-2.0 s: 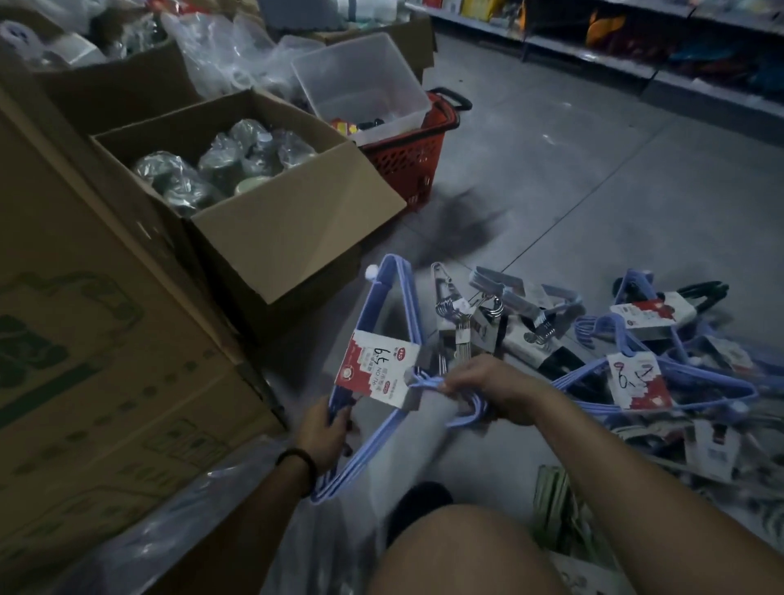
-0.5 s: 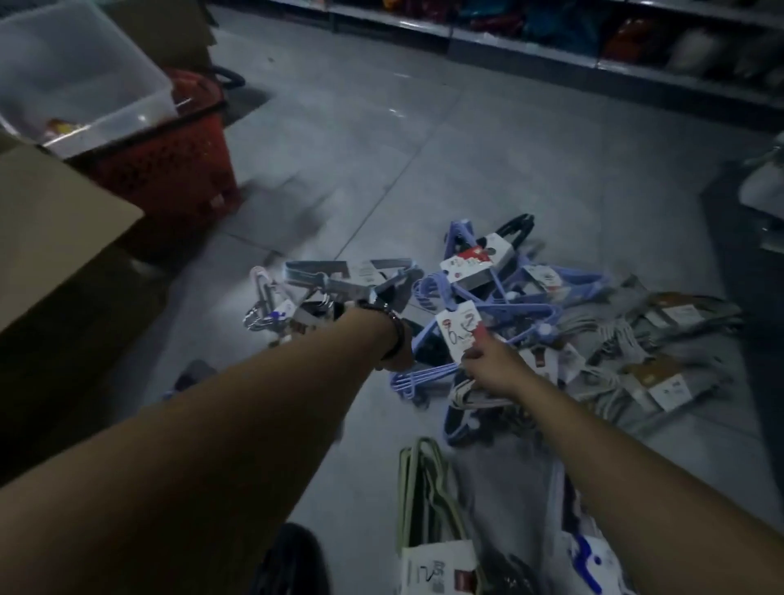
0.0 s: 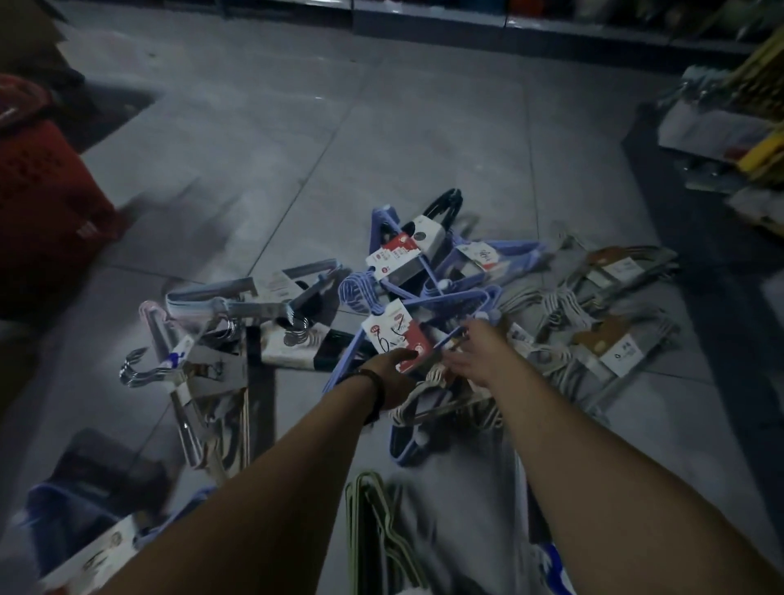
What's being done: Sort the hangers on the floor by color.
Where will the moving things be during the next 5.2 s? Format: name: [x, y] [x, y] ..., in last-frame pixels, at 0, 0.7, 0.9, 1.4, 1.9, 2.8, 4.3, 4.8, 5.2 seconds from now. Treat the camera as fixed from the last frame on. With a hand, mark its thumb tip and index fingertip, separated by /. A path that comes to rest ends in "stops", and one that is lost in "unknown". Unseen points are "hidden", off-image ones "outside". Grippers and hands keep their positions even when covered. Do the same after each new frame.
blue hanger bundle with red and white label: [399, 336] [395, 336] [394, 336] [400, 281] [247, 296] outside [80, 577] [32, 527] [32, 527]
left hand: [414, 378]/[416, 355] [396, 389]/[403, 377] [396, 389]/[408, 376] [357, 345]/[310, 333] [152, 386]/[141, 379] outside outside [290, 528]/[273, 501] [454, 402]/[429, 401]
right hand: [461, 327]/[459, 329] [434, 322]/[432, 343] [437, 329]/[441, 345] [466, 284]/[460, 308] [321, 295]/[304, 295] outside [212, 507]/[228, 505] [468, 488]/[486, 496] [540, 403]/[550, 426]

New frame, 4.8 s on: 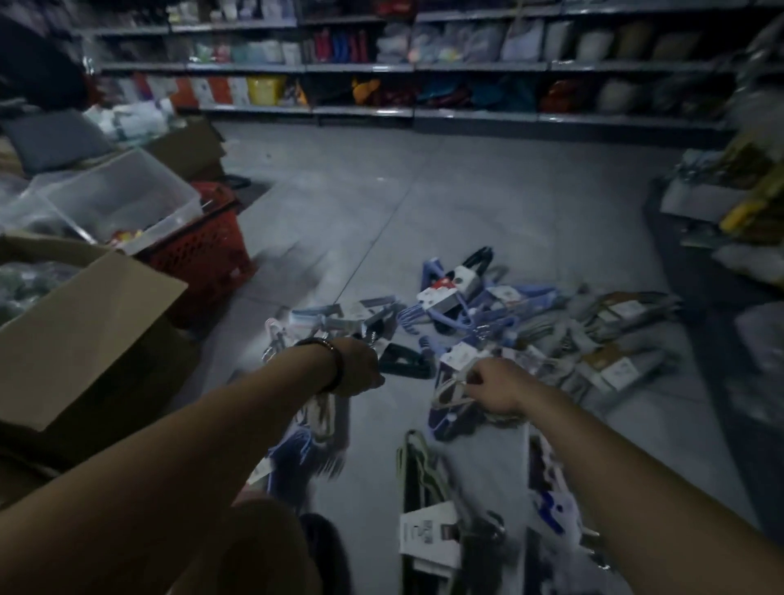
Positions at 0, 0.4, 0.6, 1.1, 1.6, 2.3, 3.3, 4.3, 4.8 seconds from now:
blue hanger bundle with red and white label: [439, 294] [439, 294] [439, 294] [439, 294] [428, 300] [349, 275] [178, 439] [223, 462] [216, 466]
left hand: [379, 375]/[369, 376] [455, 345]/[444, 349] [443, 327]/[439, 334] [422, 326]/[423, 325] [418, 320]/[417, 327] [333, 285]/[350, 310] [170, 504]/[179, 477] [220, 484]/[213, 482] [263, 404]/[258, 398]
right hand: [461, 384]/[472, 395] [509, 359]/[517, 374] [481, 340]/[485, 344] [464, 341]/[464, 320] [452, 336]/[449, 320] [404, 291]/[410, 295] [250, 365]/[261, 375] [288, 433]/[282, 423] [321, 390]/[318, 393]

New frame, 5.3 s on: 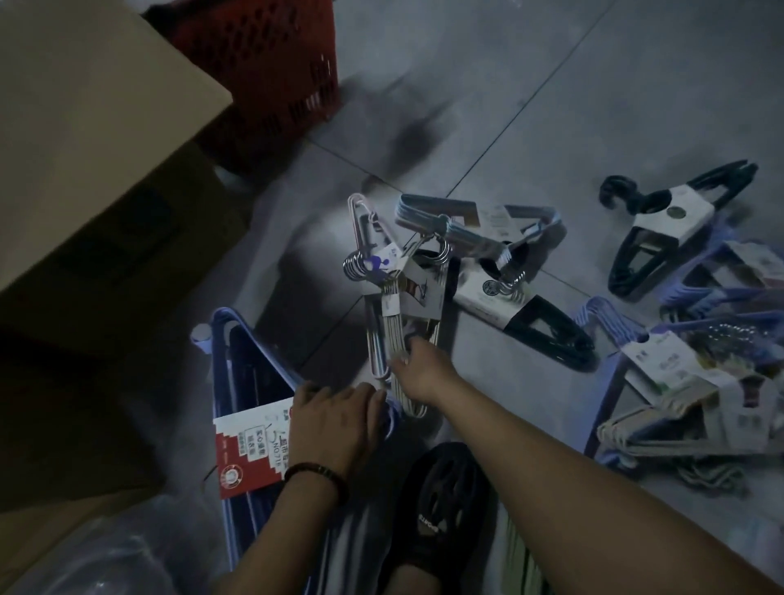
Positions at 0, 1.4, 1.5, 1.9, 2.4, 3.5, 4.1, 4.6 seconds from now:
beige hanger bundle with metal hooks: [413, 292] [513, 273] [515, 279] [480, 274] [500, 265] [401, 337] stops
pink and white hanger bundle with blue logo: [382, 259] [421, 283] [417, 292] [386, 250] [355, 240] [345, 270] outside outside
left hand: [376, 394]/[361, 418] [482, 312]/[421, 302] [479, 303]/[420, 309] [431, 306]/[375, 274] [361, 297]/[328, 245] [389, 311]/[350, 297] outside outside
right hand: [391, 355]/[402, 349] [544, 333]/[538, 311] [544, 335]/[541, 317] [509, 322]/[513, 319] [564, 283]/[574, 294] [454, 297]/[441, 316] outside outside

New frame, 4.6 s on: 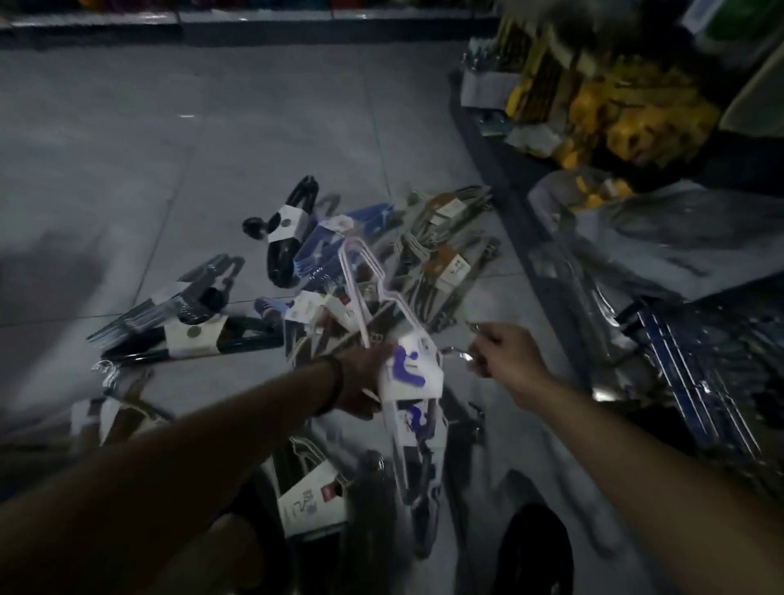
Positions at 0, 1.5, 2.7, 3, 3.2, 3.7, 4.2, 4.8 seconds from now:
pink and white hanger bundle with blue logo: [410, 367] [398, 391] [398, 391] [398, 391] [398, 391] hidden hidden hidden
beige hanger bundle with metal hooks: [337, 319] [342, 306] [269, 306] [193, 310] [144, 331] [92, 361] [79, 349] [89, 385]
left hand: [393, 340]/[391, 379] [291, 325]/[279, 324] [166, 319]/[165, 320] [14, 336]/[30, 335] outside outside [61, 367]/[64, 385] [41, 396]/[71, 399]
right hand: [480, 342]/[468, 343] [348, 315]/[356, 318] [345, 270]/[369, 261] [243, 297]/[268, 311] [213, 309]/[235, 325] [116, 316]/[151, 304] [85, 352]/[84, 338] [89, 376]/[85, 374]

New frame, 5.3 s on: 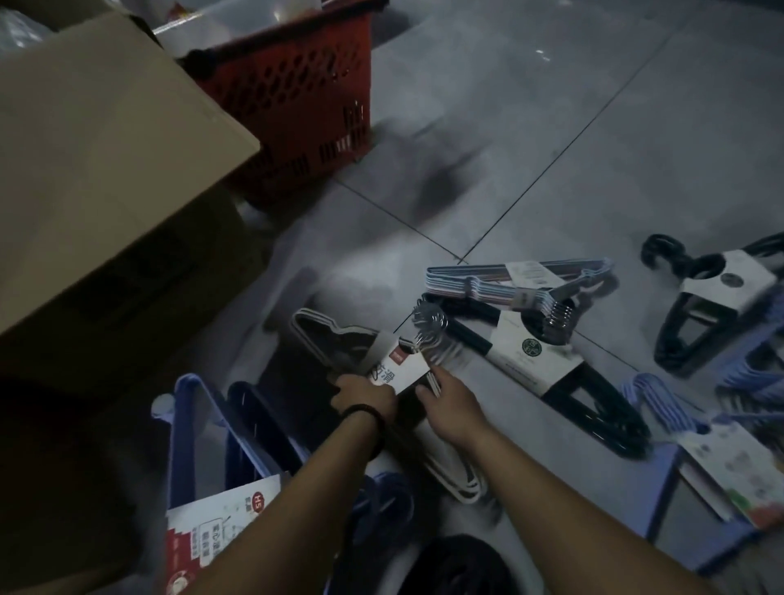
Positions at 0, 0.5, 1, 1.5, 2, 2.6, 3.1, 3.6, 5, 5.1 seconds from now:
beige hanger bundle with metal hooks: [399, 368] [388, 384] [369, 381] stops
light blue and pink hanger bundle: [529, 280] [529, 280] [529, 280] [531, 277] [572, 250] [637, 253] [651, 229] outside hidden hidden
dark green hanger bundle: [534, 352] [534, 352] [534, 352] [534, 351] [538, 349] [535, 341] [503, 359] [492, 344] stops
left hand: [385, 395]/[350, 384] [398, 389]/[377, 345] [511, 388]/[511, 341] [509, 394]/[518, 349] [536, 403]/[525, 354] [624, 373]/[588, 308] [546, 424]/[551, 373] [600, 257]/[678, 315] unknown
right hand: [419, 387]/[415, 361] [402, 408]/[394, 387] [560, 335]/[572, 305] [559, 310]/[553, 304] [642, 266]/[634, 272] [748, 285]/[734, 293] [763, 245]/[744, 252] outside unknown

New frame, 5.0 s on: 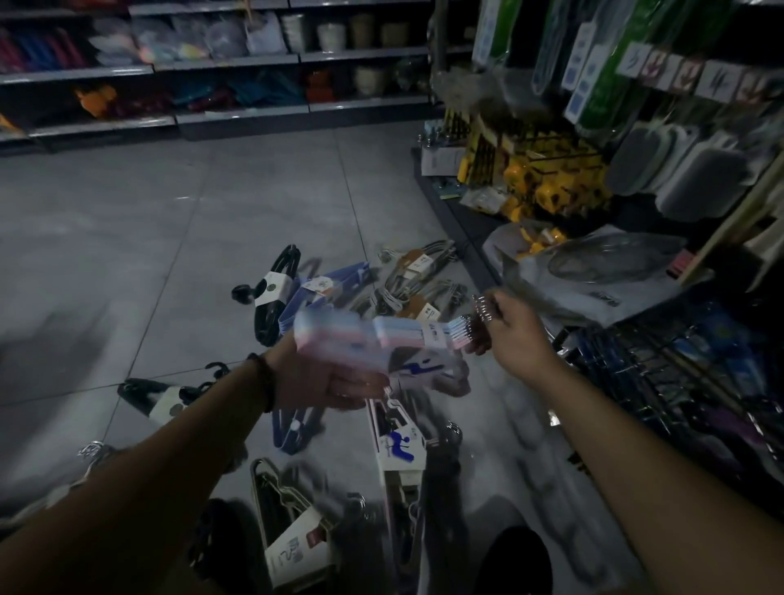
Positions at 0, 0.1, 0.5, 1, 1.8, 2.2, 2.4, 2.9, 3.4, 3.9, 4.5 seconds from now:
light blue and pink hanger bundle: [416, 350] [420, 351] [397, 413] [406, 443] [409, 455] [409, 455] [409, 455] [409, 455] [409, 455] hidden hidden
left hand: [339, 321]/[369, 354] [352, 353]/[373, 344] [378, 398]/[383, 405] [388, 432]/[381, 419] [387, 425]/[375, 424] [254, 437]/[251, 435] [246, 455]/[241, 456] [143, 356]/[147, 367] outside outside outside
right hand: [486, 310]/[474, 315] [487, 307]/[479, 319] [455, 391]/[446, 400] [449, 427]/[449, 446] [428, 401]/[437, 405] [284, 447]/[308, 445] [305, 440]/[320, 418] [251, 341]/[264, 340] outside outside outside

